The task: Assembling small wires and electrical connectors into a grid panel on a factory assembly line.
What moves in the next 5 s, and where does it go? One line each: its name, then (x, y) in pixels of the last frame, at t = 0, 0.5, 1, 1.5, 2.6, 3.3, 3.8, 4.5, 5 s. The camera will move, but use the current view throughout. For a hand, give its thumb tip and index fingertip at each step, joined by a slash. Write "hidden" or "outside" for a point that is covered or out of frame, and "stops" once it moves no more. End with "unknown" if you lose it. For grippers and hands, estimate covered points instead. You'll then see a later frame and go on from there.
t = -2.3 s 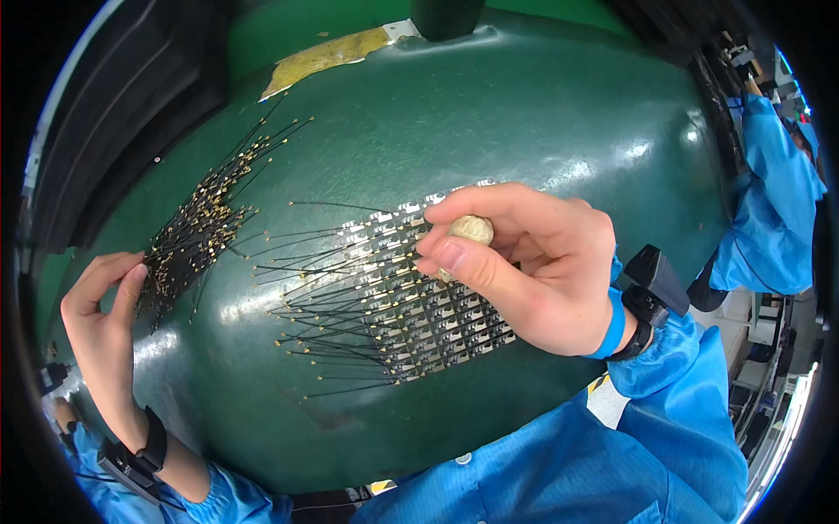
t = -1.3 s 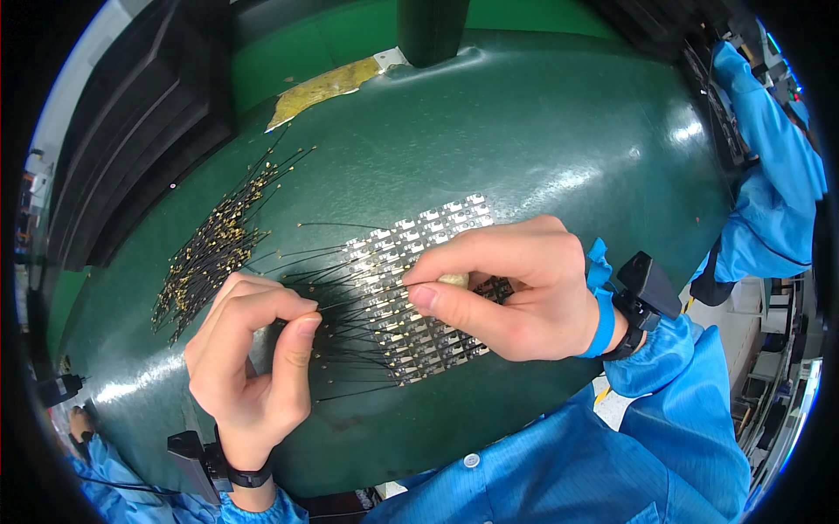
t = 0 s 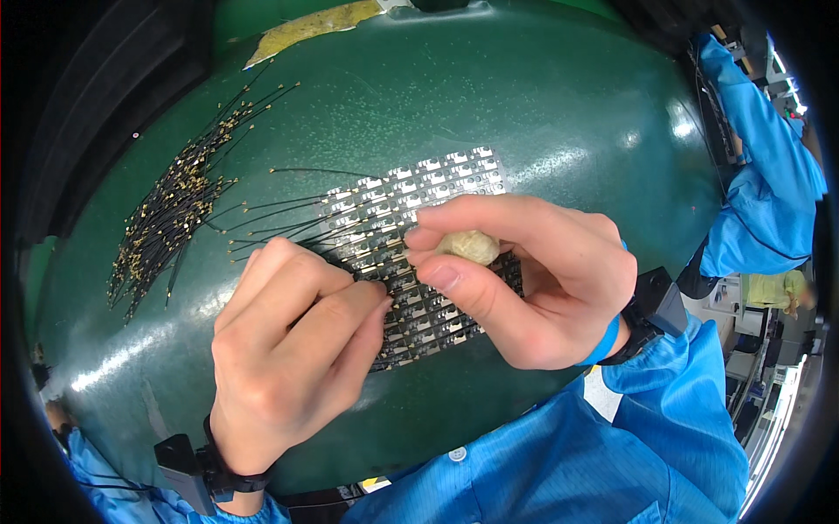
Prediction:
beige tape-wrapped pressing tool: (468, 248) (453, 257) (440, 272) (446, 259) (467, 233) (452, 253) (455, 263) (459, 276) (462, 265)
thin black wire with gold connectors: hidden hidden hidden hidden hidden (311, 273) (373, 284) (387, 303) (393, 291)
left hand: (364, 310)/(376, 292) (362, 310)/(373, 291) (357, 307)/(362, 293) (355, 306)/(360, 292) (149, 210)/(141, 201) (282, 283)/(278, 265) (343, 307)/(343, 283) (372, 332)/(379, 312) (378, 320)/(385, 297)
right hand: (430, 261)/(426, 216) (413, 277)/(413, 227) (401, 296)/(402, 242) (406, 283)/(407, 230) (438, 253)/(429, 213) (415, 267)/(406, 228) (423, 290)/(412, 262) (418, 306)/(425, 254) (421, 290)/(430, 244)

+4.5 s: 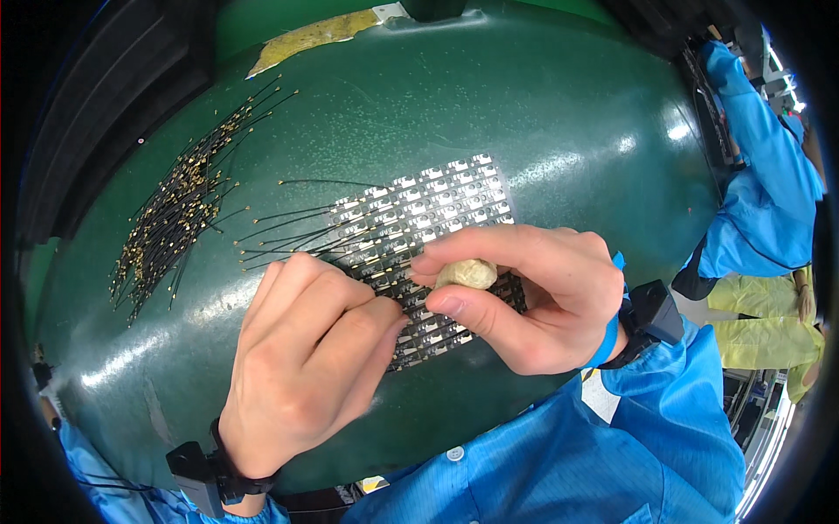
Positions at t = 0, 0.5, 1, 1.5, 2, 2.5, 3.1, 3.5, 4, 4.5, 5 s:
beige tape-wrapped pressing tool: (467, 274) (470, 264) (466, 271) (457, 305) (484, 240) (486, 229) (472, 256) (468, 258) (494, 263) (473, 285) (472, 285)
thin black wire with gold connectors: hidden hidden hidden hidden hidden (137, 231) (314, 275) (380, 278) (398, 303) stops
left hand: (383, 329)/(392, 308) (388, 318)/(397, 295) (387, 321)/(395, 299) (386, 316)/(396, 294) (156, 230)/(144, 218) (126, 239)/(121, 229) (294, 281)/(282, 268) (351, 296)/(353, 255) (375, 320)/(388, 305) (379, 332)/(391, 307) (380, 332)/(393, 306)
right hand: (428, 303)/(436, 254) (432, 288)/(440, 245) (430, 296)/(437, 250) (431, 317)/(439, 275) (453, 264)/(447, 218) (454, 248)/(447, 202) (438, 271)/(425, 235) (433, 272)/(425, 253) (457, 286)/(458, 231) (438, 312)/(445, 260) (435, 313)/(445, 259)

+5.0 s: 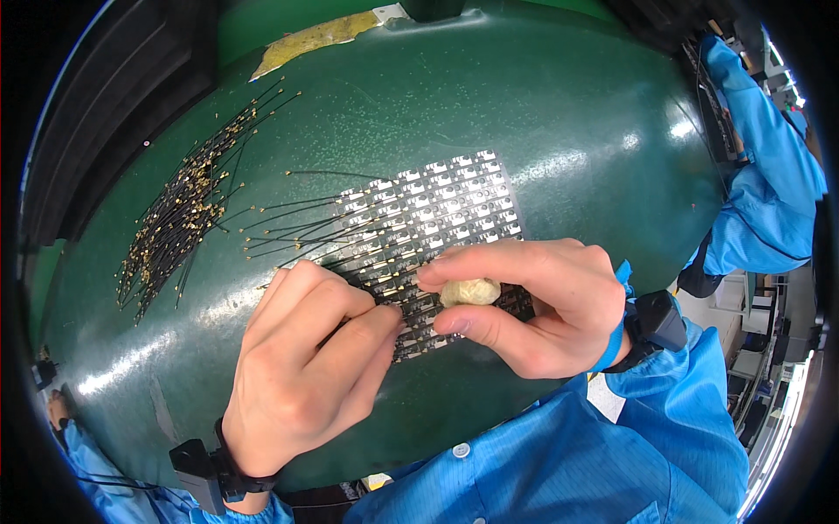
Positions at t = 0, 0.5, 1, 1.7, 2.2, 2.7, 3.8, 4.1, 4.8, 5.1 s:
beige tape-wrapped pressing tool: (469, 292) (471, 298) (475, 262) (478, 221) (478, 219) (475, 221) (475, 219) (474, 219) (498, 239) (508, 248)
thin black wire with gold connectors: hidden hidden hidden hidden hidden hidden (141, 222) (128, 234) (354, 291) (392, 306)
left hand: (379, 337)/(390, 313) (381, 338)/(392, 315) (377, 338)/(392, 314) (178, 226)/(172, 212) (161, 234)/(155, 223) (109, 231)/(110, 226) (123, 216)/(123, 210) (110, 217)/(113, 201) (319, 285)/(311, 239) (378, 311)/(381, 274)
right hand: (433, 320)/(441, 267) (433, 330)/(441, 273) (419, 333)/(421, 294) (452, 241)/(438, 209) (446, 234)/(439, 204) (442, 234)/(437, 208) (439, 235)/(433, 208) (440, 236)/(432, 206) (423, 308)/(410, 273) (422, 322)/(409, 295)

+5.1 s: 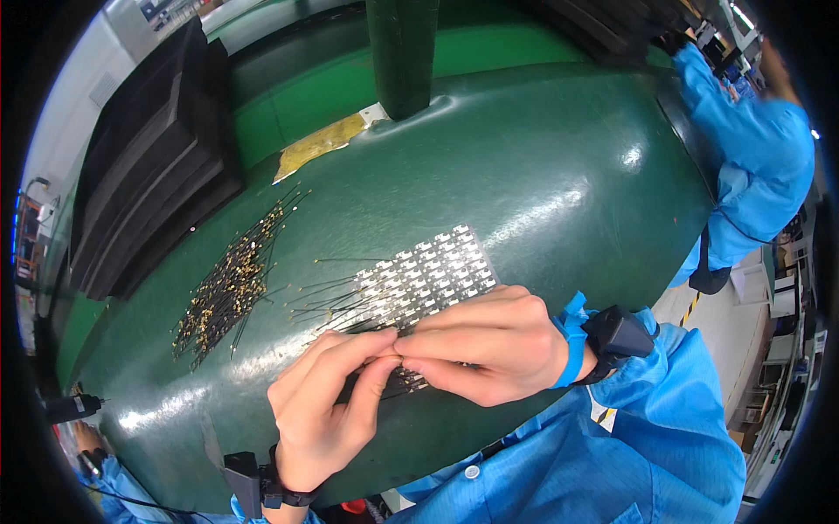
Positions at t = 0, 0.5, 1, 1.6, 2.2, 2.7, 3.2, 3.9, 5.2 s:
beige tape-wrapped pressing tool: (477, 300) (491, 310) (466, 336) (460, 342) (427, 368) (445, 350) (460, 338) (468, 339) (467, 337)
left hand: (385, 355)/(382, 328) (400, 368)/(403, 356) (405, 380)/(409, 364) (401, 382)/(406, 365) (391, 391)/(394, 380) (397, 376)/(402, 365) (399, 377)/(406, 361) (406, 376)/(412, 362) unknown
right hand: (418, 362)/(403, 342) (462, 333)/(459, 293) (445, 360)/(440, 317) (439, 368)/(435, 322) (421, 392)/(413, 347) (431, 372)/(426, 327) (439, 367)/(436, 318) (448, 368)/(446, 316) (447, 368)/(445, 321)

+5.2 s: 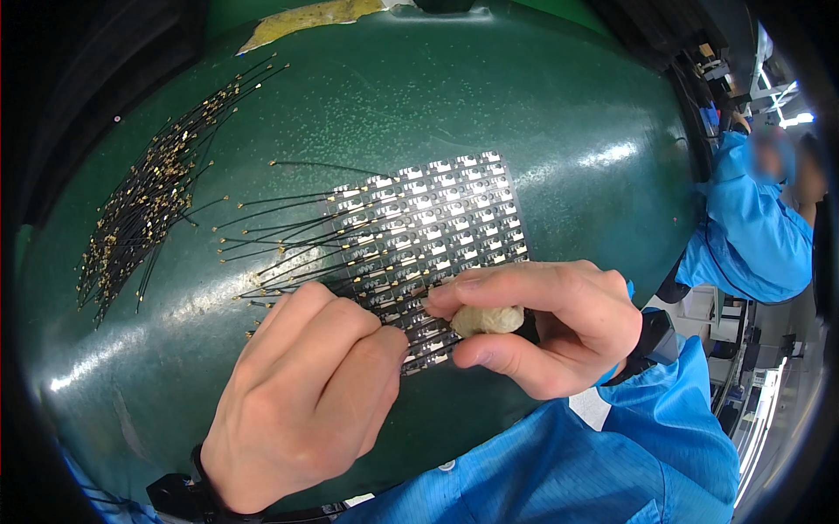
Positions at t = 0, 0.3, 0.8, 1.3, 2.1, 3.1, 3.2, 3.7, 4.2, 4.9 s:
beige tape-wrapped pressing tool: (486, 320) (482, 322) (496, 329) (482, 364) (480, 342) (480, 329) (480, 330) (483, 349) (482, 355) (491, 317)
right hand: (447, 360)/(457, 292) (443, 365)/(455, 292) (452, 369)/(470, 300) (444, 400)/(457, 335) (452, 371)/(453, 304) (449, 372)/(455, 294) (449, 372)/(455, 293) (453, 388)/(459, 310) (450, 394)/(459, 316) (449, 347)/(463, 289)

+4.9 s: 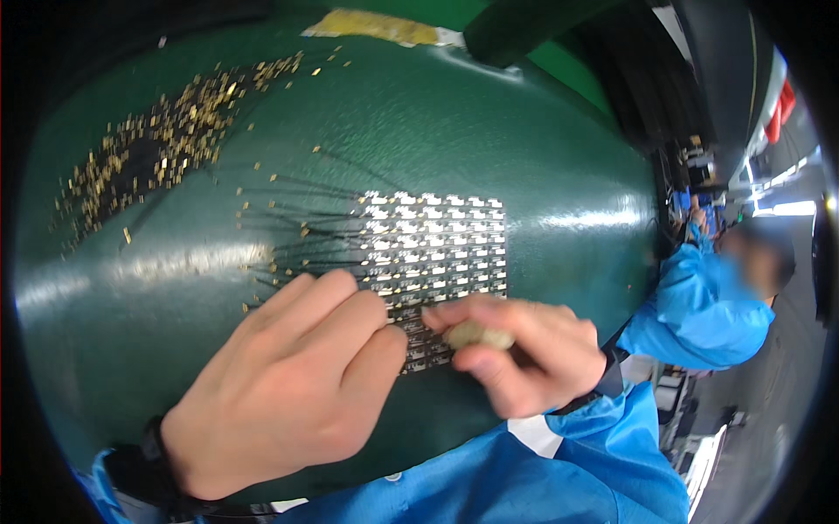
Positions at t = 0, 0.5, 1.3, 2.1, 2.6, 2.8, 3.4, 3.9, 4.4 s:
beige tape-wrapped pressing tool: (477, 337) (460, 377) (546, 338) (504, 322) (474, 310) (460, 308) (476, 312) (478, 279) (479, 241)
thin black wire with gold connectors: hidden (371, 382) (395, 377) (443, 476) (422, 431) (412, 409) (383, 336) (403, 308) (387, 291)
left hand: (357, 369)/(375, 358) (355, 383)/(352, 370) (358, 375)/(362, 355) (423, 485)/(432, 474) (347, 357)/(376, 346) (334, 352)/(363, 334) (353, 327)/(376, 321) (360, 312)/(389, 299) (356, 300)/(387, 292)
right hand: (434, 358)/(459, 308) (426, 378)/(424, 347) (508, 351)/(515, 318) (484, 469)/(477, 456) (440, 337)/(460, 285) (427, 333)/(446, 297) (452, 329)/(447, 308) (446, 319)/(446, 310) (450, 248)/(461, 205)

